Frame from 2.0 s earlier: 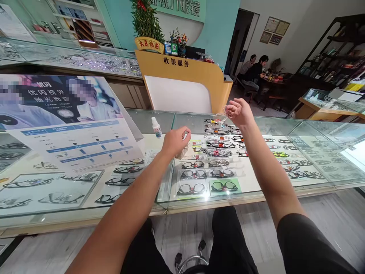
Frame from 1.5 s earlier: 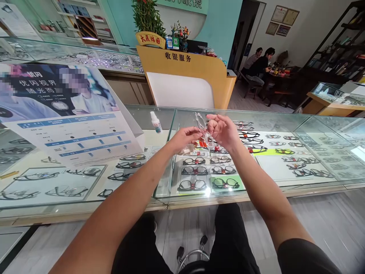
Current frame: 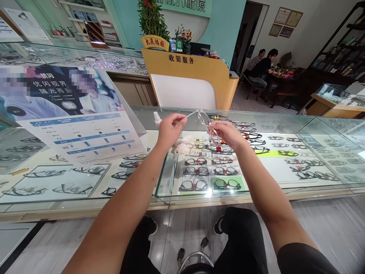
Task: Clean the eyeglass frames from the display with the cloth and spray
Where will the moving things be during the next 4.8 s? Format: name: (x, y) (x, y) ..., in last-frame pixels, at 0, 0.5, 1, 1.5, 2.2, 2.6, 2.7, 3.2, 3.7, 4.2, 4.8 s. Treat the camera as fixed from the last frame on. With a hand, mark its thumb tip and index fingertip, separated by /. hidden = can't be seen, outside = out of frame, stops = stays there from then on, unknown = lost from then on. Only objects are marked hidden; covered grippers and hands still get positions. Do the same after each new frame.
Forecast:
clear-framed eyeglasses: (208, 126) (210, 119) (215, 113) (226, 108) (223, 110) (220, 112) (220, 112) (219, 112) (214, 115) (211, 119) (205, 122)
small white spray bottle: (158, 120) (158, 120) (158, 120) (155, 122) (152, 123) (155, 123) (158, 123) (165, 119) (184, 120) (186, 125) (185, 125)
left hand: (186, 119)/(186, 117) (202, 134)/(205, 121) (203, 131)/(201, 128) (171, 120)/(159, 107) (172, 126)/(163, 122) (171, 127)/(162, 125) (168, 128)/(161, 125) (171, 128)/(167, 124) (184, 109)/(189, 121) (186, 113)/(192, 125) (183, 108)/(190, 124)
right hand: (211, 125)/(210, 128) (214, 117)/(212, 121) (218, 113)/(216, 116) (228, 108)/(226, 111) (227, 111)/(222, 113) (224, 112)/(220, 115) (224, 112)/(220, 115) (221, 114)/(218, 116) (215, 118)/(217, 122) (209, 121)/(211, 124) (204, 125)/(205, 129)

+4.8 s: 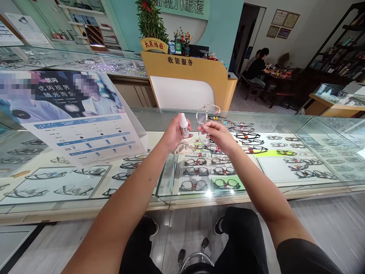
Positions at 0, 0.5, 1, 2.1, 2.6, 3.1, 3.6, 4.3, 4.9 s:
clear-framed eyeglasses: (204, 123) (201, 125) (202, 124) (209, 119) stops
small white spray bottle: (184, 126) (185, 126) (186, 126) (165, 121) (159, 121) stops
beige cleaning cloth: (182, 148) (182, 148) (182, 148) (182, 148) (182, 148) (182, 148) (186, 146) (189, 144) (193, 127)
left hand: (182, 110)/(189, 125) (186, 117)/(189, 129) (188, 120)/(191, 129) (172, 125)/(169, 121) (167, 125)/(160, 120) (183, 138)/(186, 135) (179, 140)/(178, 135) (189, 141)/(184, 136) (190, 130)/(186, 118)
right hand: (203, 126)/(204, 130) (200, 128)/(202, 132) (202, 126)/(203, 130) (210, 121)/(210, 123) stops

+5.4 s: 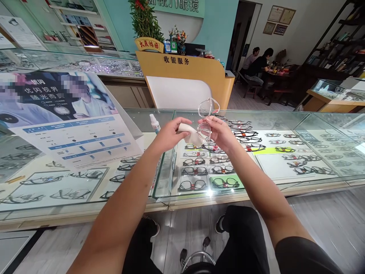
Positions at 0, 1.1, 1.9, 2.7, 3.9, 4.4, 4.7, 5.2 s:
clear-framed eyeglasses: (205, 119) (193, 125) (192, 123) (193, 124) (192, 127) (193, 127) (191, 127) (189, 130)
beige cleaning cloth: (191, 134) (186, 134) (186, 124) (185, 116) (188, 119) (188, 118) (185, 120) (180, 120)
left hand: (190, 133)/(191, 125) (187, 123)/(181, 122) (189, 120)/(178, 132) (193, 123)/(181, 114) (192, 123)/(190, 123) (191, 124)/(192, 116) (194, 125)/(189, 120) (183, 113)/(185, 122)
right hand: (206, 119)/(207, 122) (197, 136)/(198, 138) (193, 131)/(196, 134) (194, 129)/(194, 135) (190, 133)/(192, 136) (194, 130)/(193, 133) (191, 132)/(193, 138) (189, 133)/(187, 138)

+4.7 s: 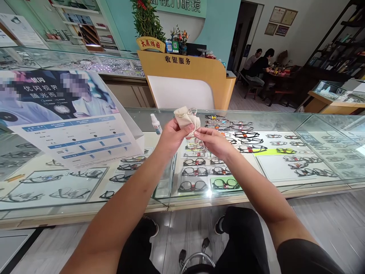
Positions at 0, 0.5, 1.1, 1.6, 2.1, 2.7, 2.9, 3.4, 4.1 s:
left hand: (196, 126)/(191, 120) (184, 113)/(186, 123) (195, 125)/(190, 122) (189, 122)/(190, 119) (188, 118)/(187, 124) (194, 125)/(189, 124) (188, 117)/(187, 124) (196, 126)/(191, 124) (195, 123)/(190, 122)

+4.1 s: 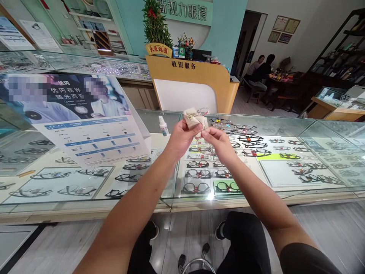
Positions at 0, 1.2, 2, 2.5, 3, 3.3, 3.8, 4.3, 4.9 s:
clear-framed eyeglasses: (201, 126) (202, 139) (203, 127) (204, 128) (226, 104) (224, 116) (214, 120) (211, 123) (212, 124)
beige cleaning cloth: (195, 119) (193, 144) (195, 134) (196, 135) (192, 128) (193, 121) (205, 130) (207, 137) (206, 137)
left hand: (204, 125)/(198, 124) (194, 126)/(197, 131) (202, 131)/(201, 134) (206, 131)/(201, 138) (195, 123)/(195, 126) (197, 125)/(193, 121) (205, 133)/(206, 129) (209, 132)/(206, 138) (210, 132)/(212, 136)
right hand: (201, 131)/(201, 139) (209, 140)/(203, 142) (208, 135)/(200, 130) (208, 136)/(201, 131) (221, 121)/(218, 120) (223, 120)/(224, 126) (214, 124)/(217, 130) (212, 126)/(214, 133) (212, 126)/(213, 133)

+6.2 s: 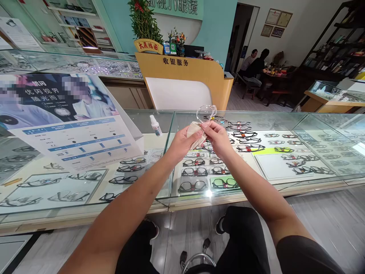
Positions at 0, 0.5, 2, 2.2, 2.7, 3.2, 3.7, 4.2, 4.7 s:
clear-framed eyeglasses: (202, 122) (205, 121) (205, 118) (202, 119) (215, 113) (191, 127) (188, 134) (187, 134) (185, 136)
beige cleaning cloth: (196, 135) (200, 135) (200, 133) (197, 133) (188, 124) (185, 125) (187, 130) (186, 128) (184, 128)
left hand: (204, 131)/(202, 131) (206, 138)/(208, 132) (205, 136)/(206, 131) (208, 137)/(204, 129) (185, 116)/(188, 124) (180, 119)/(187, 119) (187, 125)/(191, 126) (188, 128)/(191, 128) (189, 134)/(187, 133)
right hand: (202, 124)/(203, 130) (206, 120)/(206, 127) (207, 121)/(206, 127) (203, 124)/(202, 128) (214, 114)/(215, 117) (199, 135)/(194, 134) (194, 140)/(189, 139) (193, 140)/(188, 140) (196, 137)/(187, 137)

